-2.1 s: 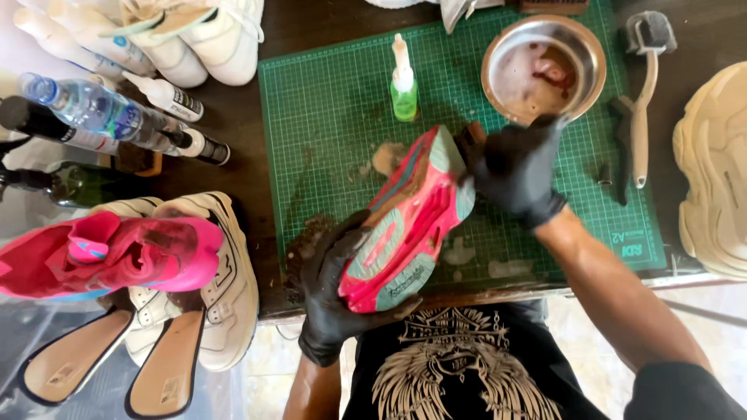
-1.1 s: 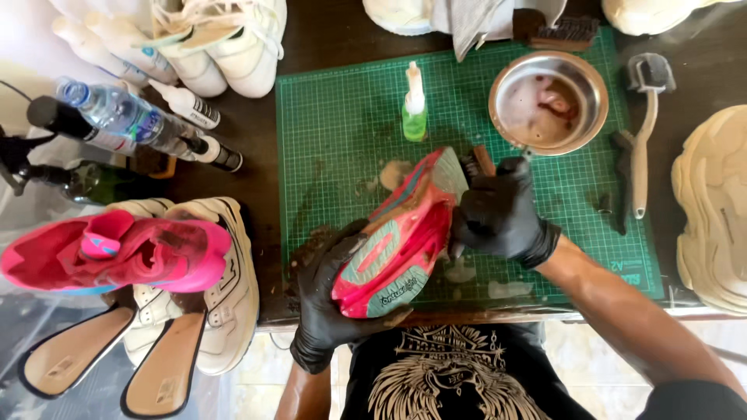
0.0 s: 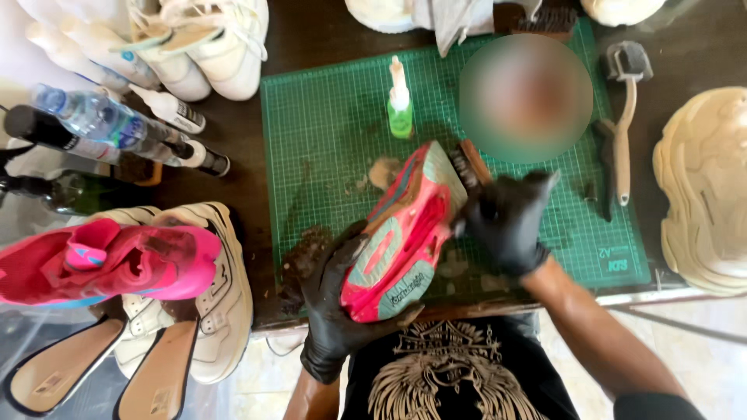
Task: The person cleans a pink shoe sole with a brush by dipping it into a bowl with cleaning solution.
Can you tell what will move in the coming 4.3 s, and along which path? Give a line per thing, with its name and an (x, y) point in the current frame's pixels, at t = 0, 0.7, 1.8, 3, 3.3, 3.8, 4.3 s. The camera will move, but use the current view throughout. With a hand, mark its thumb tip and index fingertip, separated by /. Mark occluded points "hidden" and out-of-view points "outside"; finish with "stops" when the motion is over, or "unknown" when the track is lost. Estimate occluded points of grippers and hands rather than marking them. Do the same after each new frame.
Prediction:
small gray-handled scrub brush: (503, 205) (555, 159) (462, 258) (516, 218) (521, 199) (496, 217) (505, 206)
left hand: (418, 305)/(362, 239) (414, 308)/(362, 244) (417, 300)/(371, 239) (437, 313)/(382, 249) (441, 310)/(383, 245) (422, 313)/(367, 244) (418, 318)/(371, 247)
right hand: (480, 187)/(465, 225) (522, 128)/(533, 167) (422, 248)/(453, 282) (428, 238)/(476, 234) (447, 197)/(488, 222) (463, 204)/(480, 237) (450, 200)/(474, 227)

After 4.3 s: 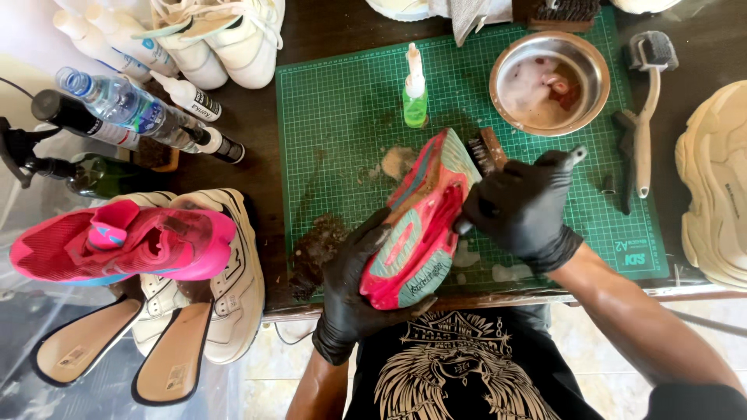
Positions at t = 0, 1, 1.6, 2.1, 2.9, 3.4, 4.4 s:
pink sneaker with mint-green sole: (419, 223) (411, 221) (415, 222) (437, 219) (417, 217) (402, 214) (406, 216)
small gray-handled scrub brush: (521, 190) (502, 203) (501, 200) (548, 166) (509, 187) (483, 197) (501, 182)
left hand: (430, 300)/(384, 227) (415, 294)/(367, 219) (427, 298)/(377, 224) (462, 290)/(404, 219) (429, 295)/(379, 222) (411, 294)/(358, 216) (418, 298)/(368, 220)
right hand: (464, 185)/(488, 212) (456, 194)/(473, 220) (448, 199)/(472, 220) (464, 174)/(514, 191) (453, 177)/(470, 211) (435, 193)/(459, 218) (457, 174)/(476, 200)

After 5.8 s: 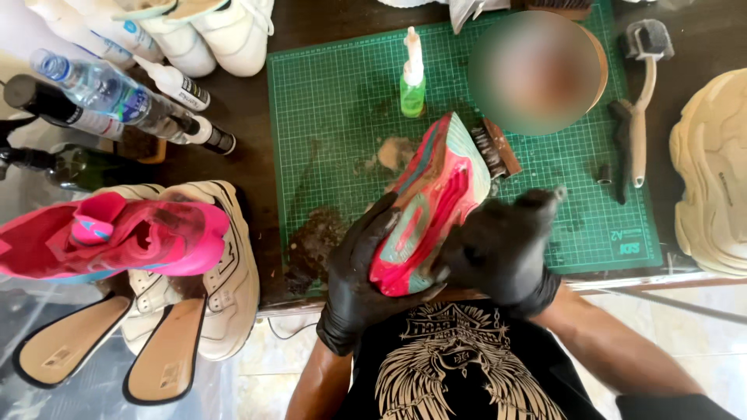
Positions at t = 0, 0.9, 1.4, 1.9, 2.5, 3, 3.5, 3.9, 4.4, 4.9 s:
small gray-handled scrub brush: (500, 233) (512, 209) (512, 208) (508, 204) (501, 197) (500, 205) (498, 211) (503, 226) (508, 231) (512, 234)
left hand: (449, 292)/(399, 215) (436, 288)/(392, 210) (438, 290)/(395, 212) (438, 291)/(395, 211) (437, 294)/(395, 210) (437, 283)/(396, 202) (443, 282)/(404, 201) (442, 283)/(401, 197) (450, 276)/(412, 199) (454, 285)/(413, 198)
right hand: (448, 234)/(467, 254) (479, 201)/(500, 230) (473, 202)/(495, 229) (469, 199)/(487, 226) (463, 188)/(484, 222) (459, 198)/(481, 232) (453, 202)/(473, 237) (455, 223)/(473, 252) (450, 217)/(467, 240) (455, 229)/(479, 257)

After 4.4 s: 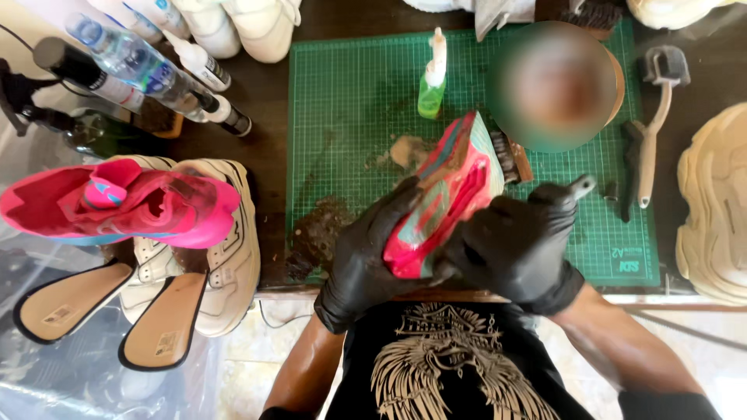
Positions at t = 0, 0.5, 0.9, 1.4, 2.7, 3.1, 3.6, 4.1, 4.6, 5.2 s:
small gray-handled scrub brush: (514, 229) (518, 232) (523, 237) (518, 223) (529, 213) (532, 220) (531, 221) (528, 220) (526, 224) (520, 229)
right hand: (458, 210)/(473, 235) (462, 223)/(482, 252) (481, 219)/(497, 260) (476, 210)/(490, 247) (495, 198)/(509, 236) (496, 205)/(507, 245) (487, 207)/(499, 248) (474, 211)/(489, 238) (468, 214)/(487, 243) (451, 226)/(488, 253)

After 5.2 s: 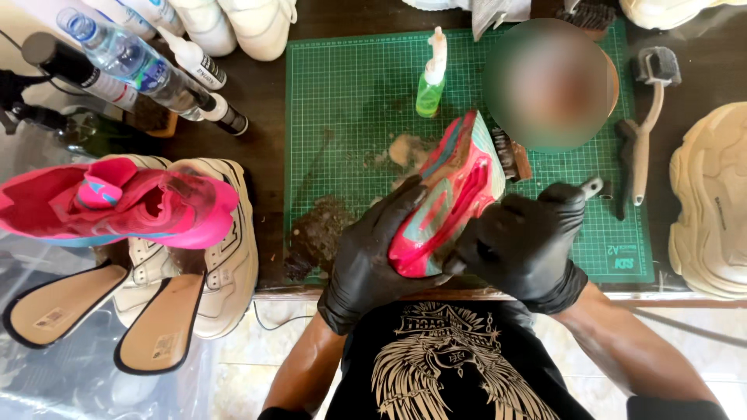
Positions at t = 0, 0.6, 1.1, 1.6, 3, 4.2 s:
pink sneaker with mint-green sole: (447, 197) (449, 194) (448, 193) (450, 193) (451, 194) (414, 187)
small gray-handled scrub brush: (523, 226) (520, 230) (523, 231) (527, 230) (522, 228) (589, 91)
left hand: (459, 267)/(422, 189) (457, 265)/(423, 190) (459, 276)/(426, 182) (456, 268)/(414, 183) (461, 283)/(429, 185) (407, 255)/(364, 171)
right hand: (454, 224)/(491, 251) (462, 215)/(488, 249) (474, 218)/(491, 247) (458, 219)/(500, 251) (478, 221)/(492, 247) (560, 88)/(570, 89)

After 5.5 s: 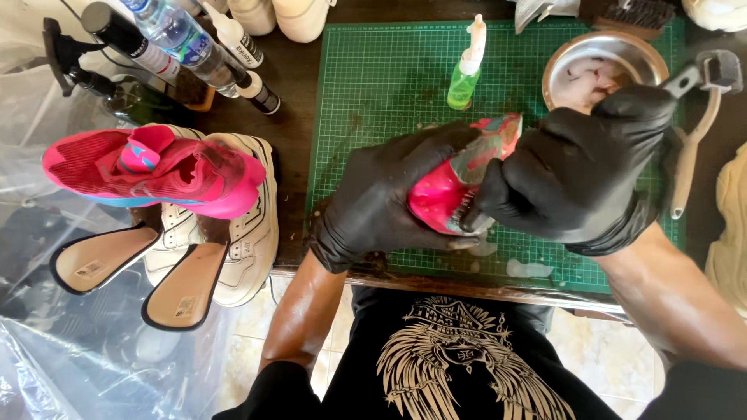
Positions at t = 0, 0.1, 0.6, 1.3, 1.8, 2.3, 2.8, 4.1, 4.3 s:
pink sneaker with mint-green sole: (462, 175) (464, 175) (464, 177) (474, 178) (463, 172) (467, 170) (465, 174) (443, 174) (436, 173)
small gray-handled scrub brush: (578, 152) (566, 168) (564, 181) (601, 153) (591, 132) (584, 143) (575, 153) (595, 185) (576, 210)
left hand: (483, 241)/(475, 136) (480, 236)/(471, 135) (476, 242)/(471, 139) (492, 246)/(489, 136) (488, 233)/(483, 123) (485, 232)/(482, 123) (485, 233)/(477, 129) (420, 238)/(411, 140) (408, 241)/(396, 148)
right hand: (496, 166)/(531, 187) (486, 169)/(507, 182) (498, 175)/(537, 203) (489, 174)/(529, 201) (510, 138)/(552, 189) (517, 138)/(550, 180) (514, 141)/(554, 189) (527, 177)/(544, 215) (556, 192)/(565, 235)

